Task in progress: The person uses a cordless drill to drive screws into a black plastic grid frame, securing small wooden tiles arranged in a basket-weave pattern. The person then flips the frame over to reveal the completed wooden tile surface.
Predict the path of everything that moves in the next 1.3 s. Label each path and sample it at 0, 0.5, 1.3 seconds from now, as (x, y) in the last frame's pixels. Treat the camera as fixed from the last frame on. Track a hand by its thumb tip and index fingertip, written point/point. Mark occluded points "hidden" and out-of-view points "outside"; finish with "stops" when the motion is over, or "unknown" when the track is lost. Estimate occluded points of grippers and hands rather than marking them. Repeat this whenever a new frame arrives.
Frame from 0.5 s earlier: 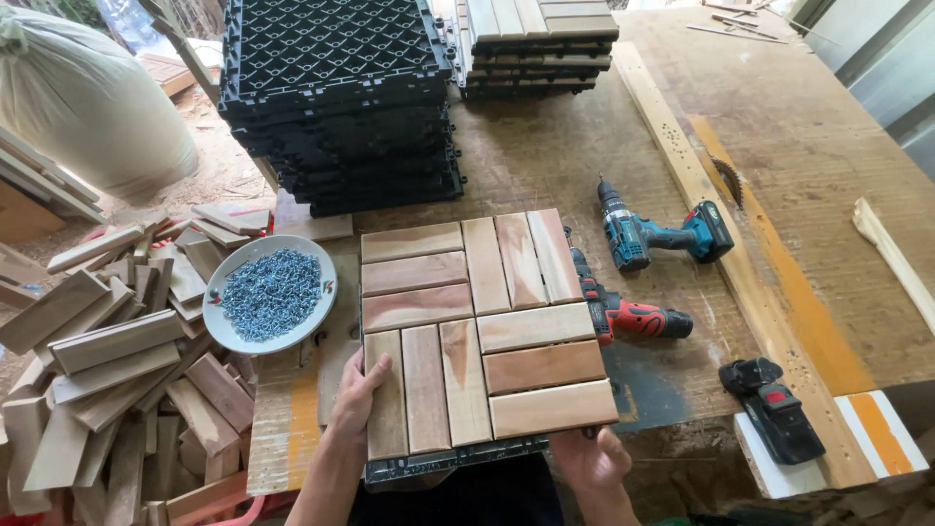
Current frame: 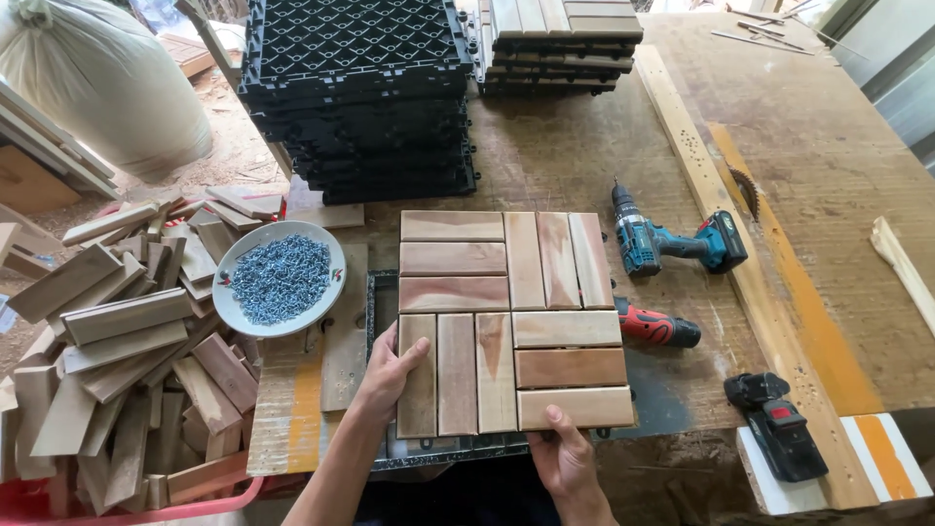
basket-weave wooden deck tile: (510, 314) (535, 271) outside
left hand: (429, 343)/(430, 318) (433, 286)/(418, 264) (455, 312)/(424, 268)
right hand: (553, 408)/(562, 378) (593, 349)/(598, 320) outside

